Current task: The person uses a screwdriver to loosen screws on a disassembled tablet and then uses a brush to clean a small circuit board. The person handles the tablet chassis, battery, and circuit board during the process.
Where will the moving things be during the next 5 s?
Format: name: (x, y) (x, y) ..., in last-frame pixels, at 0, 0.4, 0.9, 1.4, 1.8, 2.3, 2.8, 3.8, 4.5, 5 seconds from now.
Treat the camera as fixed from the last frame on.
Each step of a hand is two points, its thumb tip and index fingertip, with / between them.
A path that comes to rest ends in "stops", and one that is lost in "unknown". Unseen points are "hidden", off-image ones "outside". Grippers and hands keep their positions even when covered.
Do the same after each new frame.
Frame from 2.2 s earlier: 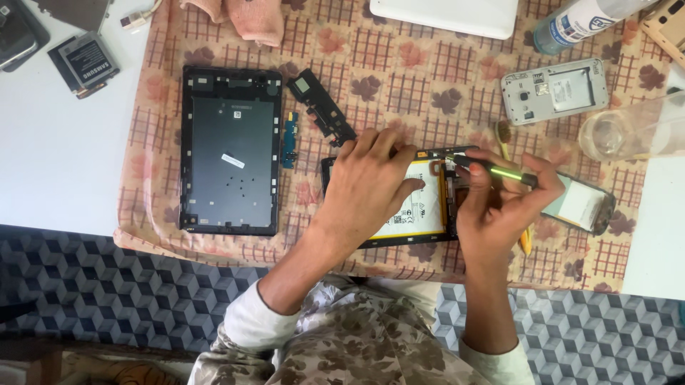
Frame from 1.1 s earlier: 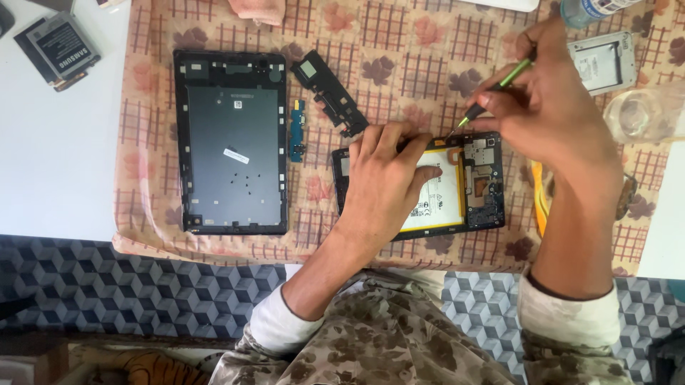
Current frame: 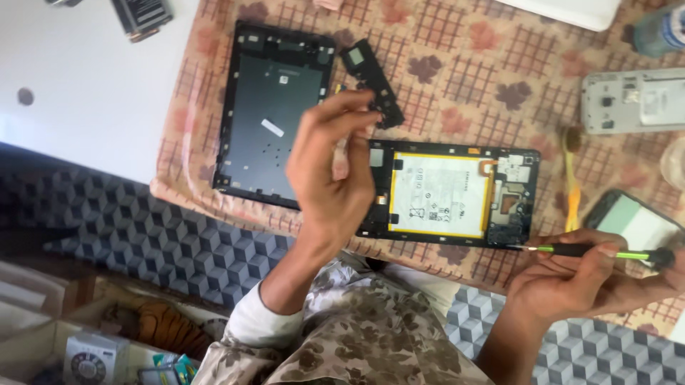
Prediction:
green and black screwdriver: (591, 251) (594, 266) (677, 339) outside (627, 308) (576, 267) (529, 268) (618, 245) (537, 184) (537, 184)
open tablet chassis with battery: (444, 194) (444, 194) (461, 207) (468, 199) (449, 222) (438, 205) (420, 195) (469, 208) (427, 201) (427, 201)
yellow toothbrush: (573, 190) (573, 190) (573, 190) (573, 190) (573, 190) (573, 190) (573, 190) (573, 190) (574, 191) (497, 259)
left hand: (358, 137)/(369, 127) (446, 272)/(442, 164) (463, 260)/(463, 166) (440, 255)/(461, 153) (444, 278)/(444, 174) (431, 255)/(447, 174) (407, 255)/(426, 165) (365, 220)/(392, 183) (375, 260)/(364, 176) (362, 236)/(347, 177)
right hand: (599, 254)/(675, 262) (599, 266)/(678, 274) outside/(665, 331) outside (617, 288)/(665, 310) (554, 255)/(638, 285) (530, 267)/(593, 280) (600, 228)/outside (575, 214)/(580, 191) (462, 245)/(516, 237)

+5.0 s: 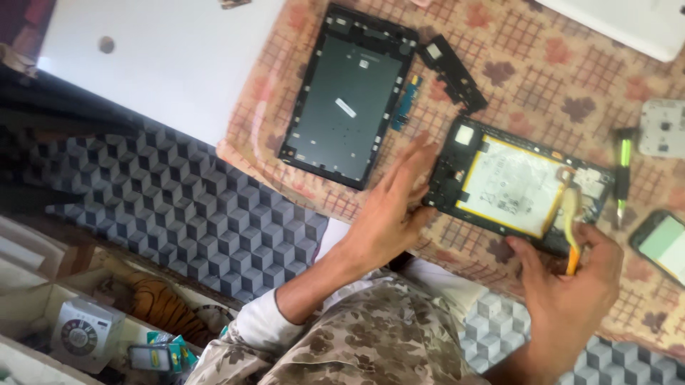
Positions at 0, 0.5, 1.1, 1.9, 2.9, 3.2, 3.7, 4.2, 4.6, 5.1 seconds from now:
yellow toothbrush: (573, 248) (558, 245) (556, 257) (560, 263) (566, 261) (564, 255) (577, 271) outside outside (422, 306)
left hand: (430, 213)/(436, 149) (414, 202)/(434, 165) (385, 212)/(366, 154) (400, 201)/(388, 155) (406, 200)/(393, 157) (403, 198)/(392, 155) (361, 230)/(354, 171) (368, 173)/(374, 156) (344, 254)/(407, 212) (257, 180)/(356, 126)
right hand: (520, 243)/(579, 240) (521, 237)/(562, 241) (536, 245)/(558, 256) (544, 254)/(568, 266) (556, 250)/(577, 251) (545, 247)/(574, 256) (551, 257)/(574, 270) outside (668, 357)/(652, 357) (463, 267)/(449, 254)

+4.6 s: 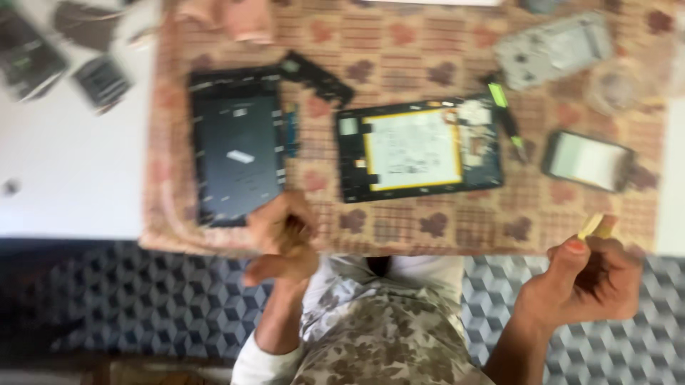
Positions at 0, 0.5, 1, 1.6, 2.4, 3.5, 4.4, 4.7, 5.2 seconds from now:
open tablet chassis with battery: (418, 148) (418, 148) (418, 148) (418, 148) (418, 148) (431, 151) (405, 143) stops
yellow toothbrush: (589, 230) (370, 256) hidden hidden (444, 158) (429, 117) (519, 214) (497, 197) (511, 189)
small blue circuit board: (291, 132) (291, 132) (291, 132) (291, 132) (291, 132) (291, 132) (307, 132) (312, 132) (294, 144)
left hand: (236, 286)/(308, 216) (153, 248)/(220, 161) (379, 193)/(410, 188) (332, 252)/(329, 269) (157, 353)/(230, 269) (249, 212)/(232, 216) (276, 127)/(260, 101) (285, 156)/(290, 122) (278, 157)/(283, 144)
right hand: (577, 247)/(577, 250) (376, 245)/(367, 237) (334, 213)/(338, 209) (390, 187)/(395, 192) (409, 234)/(417, 156) (438, 213)/(417, 115) (491, 191)/(501, 186) (471, 201)/(479, 174) (475, 204)/(479, 189)

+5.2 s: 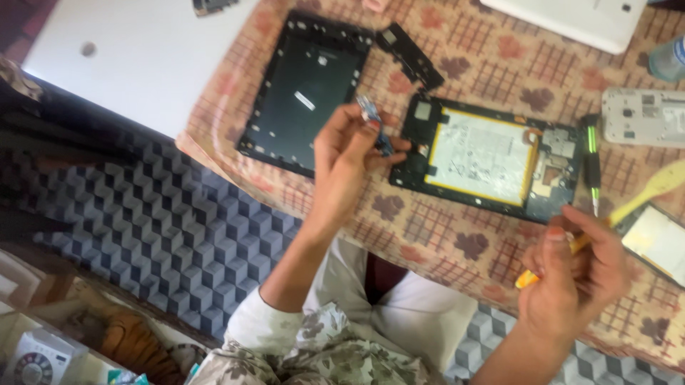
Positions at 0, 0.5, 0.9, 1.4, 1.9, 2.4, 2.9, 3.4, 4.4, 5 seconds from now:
yellow toothbrush: (601, 227) (591, 230) (587, 231) (582, 222) (563, 217) (584, 225) (596, 235) (526, 224) (435, 165) (453, 153)
small blue circuit board: (376, 126) (399, 119) (394, 116) (394, 116) (394, 116) (394, 116) (408, 94) (387, 151) (397, 154) (423, 146)
left hand: (370, 123)/(378, 114) (403, 145)/(390, 118) (284, 243)/(282, 239) (310, 311)/(311, 305) (288, 307)/(288, 300) (327, 175)/(328, 163) (388, 107)/(379, 108) (345, 99)/(385, 102) (368, 111)/(395, 81) (386, 127)/(413, 102)
right hand: (555, 230)/(563, 219) (528, 241)/(536, 234) (528, 246)/(536, 240) (531, 237)/(533, 234) (521, 239)/(524, 237) (549, 240)/(586, 209) (545, 235)/(586, 213) (529, 232)/(543, 209) (407, 180)/(434, 144) (417, 165)/(432, 149)

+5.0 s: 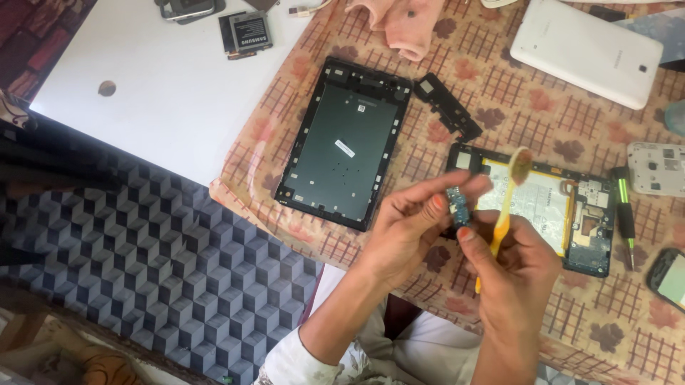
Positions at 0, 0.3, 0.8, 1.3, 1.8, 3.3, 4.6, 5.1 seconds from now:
yellow toothbrush: (501, 222) (490, 233) (479, 257) (478, 263) (480, 250) (473, 249) (477, 273) (453, 246)
small blue circuit board: (458, 209) (450, 205) (449, 206) (455, 212) hidden (453, 205) (434, 222) (407, 235)
left hand: (441, 197)/(463, 173) (437, 194)/(451, 173) (442, 204)/(451, 183) (449, 211)/(459, 194) (451, 209)/(462, 192) (445, 201)/(458, 185) (412, 176)/(435, 171) (408, 180)/(437, 160)
right hand: (465, 232)/(477, 216) (489, 248)/(486, 225) (477, 263)/(481, 239) (477, 270)/(482, 250) (474, 271)/(478, 248) (476, 264)/(484, 243) (476, 291)/(484, 265) (425, 259)/(452, 235)

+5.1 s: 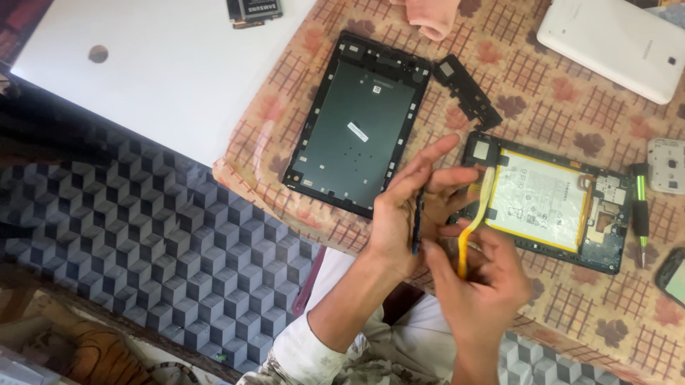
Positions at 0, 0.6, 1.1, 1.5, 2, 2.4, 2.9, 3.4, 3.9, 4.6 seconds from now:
yellow toothbrush: (466, 234) (453, 239) (448, 256) (433, 270) (433, 276) (428, 279) (428, 289) (441, 272) (442, 285) (453, 287)
left hand: (422, 164)/(453, 143) (421, 167)/(465, 172) (396, 157)/(413, 192) (398, 162)/(405, 206) (392, 155)/(428, 195) (407, 158)/(424, 203) (396, 157)/(421, 207) (382, 159)/(413, 203) (381, 160)/(415, 205) (380, 159)/(418, 208)
right hand: (435, 246)/(464, 223) (419, 239)/(440, 218) (451, 271)/(459, 232) (435, 280)/(436, 252) (434, 288)/(431, 259) (430, 288)/(430, 256) (432, 303)/(430, 274) (443, 295)/(443, 265) (448, 299)/(447, 270) (463, 300)/(455, 272)

